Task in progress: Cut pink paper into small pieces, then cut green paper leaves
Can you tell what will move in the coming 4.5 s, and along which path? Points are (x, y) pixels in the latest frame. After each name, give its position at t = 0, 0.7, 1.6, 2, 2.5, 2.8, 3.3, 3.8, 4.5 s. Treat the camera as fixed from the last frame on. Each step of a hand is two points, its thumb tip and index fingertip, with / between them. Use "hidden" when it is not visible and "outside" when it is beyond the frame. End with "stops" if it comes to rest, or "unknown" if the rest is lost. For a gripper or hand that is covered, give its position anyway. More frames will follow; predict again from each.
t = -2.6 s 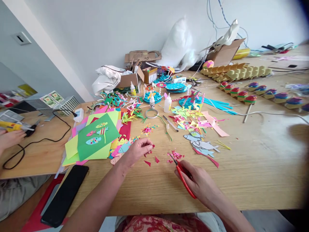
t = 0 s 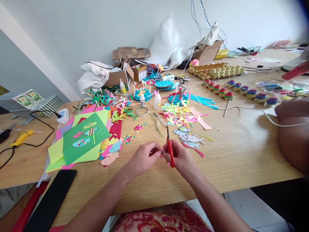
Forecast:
red-handled scissors: (169, 148) (170, 148) (168, 147) (170, 160) (170, 165) (170, 165) (173, 165) (173, 160) (173, 160)
small pink paper piece: (161, 151) (161, 151) (160, 152) (157, 149) (159, 145) (160, 146) (158, 147) hidden hidden
left hand: (161, 153)/(161, 156) (159, 152)/(160, 153) (160, 153)/(161, 156) (158, 148)/(158, 151) (161, 146)/(162, 149) (162, 147)/(163, 150) (160, 148)/(160, 151) (125, 139)/(126, 143) (133, 145)/(135, 146)
right hand: (160, 153)/(165, 150) (160, 152)/(165, 150) (160, 152)/(164, 151) (164, 157)/(167, 162) (166, 159)/(166, 166) (166, 161)/(170, 168) (169, 160)/(172, 169) (171, 158)/(172, 162) (170, 158)/(171, 161)

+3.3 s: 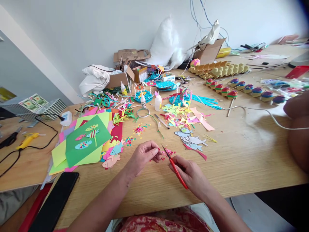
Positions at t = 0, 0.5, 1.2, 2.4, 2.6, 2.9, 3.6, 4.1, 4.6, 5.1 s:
red-handled scissors: (175, 168) (175, 163) (175, 163) (180, 159) (173, 153) (170, 151) (171, 155) (172, 168) (170, 169) (170, 171)
small pink paper scrap: hidden (143, 151) (143, 151) (157, 152) (161, 152) (160, 151) (162, 154) (158, 150) (159, 150) (161, 152)
left hand: (161, 150)/(161, 154) (126, 141)/(127, 145) (134, 147)/(136, 148) (157, 156)/(156, 154) (160, 155)/(159, 149) (161, 155)/(161, 151) (162, 156)/(164, 158) (158, 151)/(158, 154) (160, 151)/(160, 155) (161, 153)/(162, 156)
right hand: (170, 163)/(174, 172) (172, 161)/(174, 165) (171, 160)/(173, 164) (168, 160)/(172, 159) (161, 155)/(165, 151) (160, 154)/(164, 152) (164, 154)/(166, 155) (165, 162)/(170, 169) (164, 164)/(169, 171) (166, 166)/(172, 173)

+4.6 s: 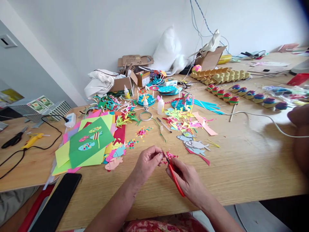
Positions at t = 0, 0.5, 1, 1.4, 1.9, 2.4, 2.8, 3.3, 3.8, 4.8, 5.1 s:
red-handled scissors: (173, 173) (174, 175) (174, 176) (175, 176) (175, 176) (176, 177) stops
right hand: (167, 167)/(172, 175) (169, 169)/(175, 177) (170, 171)/(176, 179) (170, 171)/(176, 180) (170, 172)/(176, 181) (170, 171)/(175, 179) (171, 171)/(177, 180) (174, 172)/(179, 181) (172, 171)/(178, 182) stops

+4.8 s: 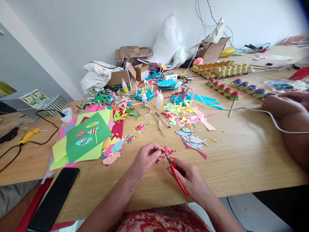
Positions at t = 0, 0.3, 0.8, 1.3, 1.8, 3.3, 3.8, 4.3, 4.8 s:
small pink paper scrap: (162, 151) (162, 151) (162, 151) (147, 145) hidden hidden hidden hidden hidden
left hand: (164, 152)/(162, 154) (163, 151)/(161, 154) (163, 151)/(161, 154) (147, 146)/(147, 148) (126, 140)/(127, 144) (152, 157)/(153, 156) (151, 156)/(152, 158) stops
right hand: (168, 166)/(177, 177) (169, 167)/(176, 177) (169, 167)/(178, 178) (171, 166)/(173, 173) (172, 163)/(177, 170) (172, 164)/(176, 173) (169, 165)/(173, 174) stops

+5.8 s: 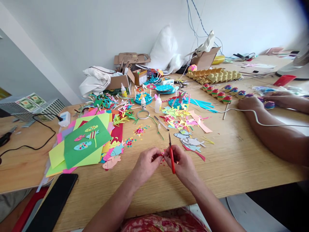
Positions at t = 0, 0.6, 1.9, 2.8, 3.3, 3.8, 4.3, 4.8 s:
red-handled scissors: (171, 155) (168, 171) (169, 173) (170, 175) stops
right hand: (165, 157)/(166, 155) (164, 167)/(167, 172) (166, 168)/(169, 174) (167, 170)/(170, 177) (167, 170)/(171, 179) (168, 171)/(170, 179) (168, 171)/(172, 181) (168, 171)/(173, 181)

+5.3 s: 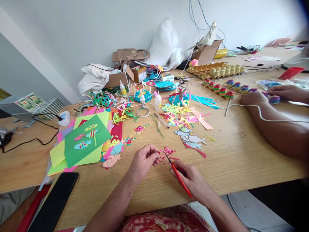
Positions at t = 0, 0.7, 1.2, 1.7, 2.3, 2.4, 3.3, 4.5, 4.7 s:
red-handled scissors: (176, 171) (167, 158) (177, 152) (169, 169) (168, 169) (168, 170) (170, 172) (175, 166) (175, 166)
left hand: (160, 154)/(159, 155) (161, 160)/(165, 164) (164, 157)/(166, 158) (159, 150)/(159, 154) (162, 152)/(161, 156) (162, 152)/(161, 157) (159, 152)/(158, 156) (125, 140)/(126, 144) (126, 141)/(127, 145)
right hand: (171, 168)/(176, 178) (167, 158)/(166, 159) (164, 155)/(169, 152) (165, 165)/(168, 170) (165, 165)/(166, 170) (165, 165)/(167, 170) (166, 168)/(170, 176) (171, 163)/(174, 170) (172, 163)/(173, 168)

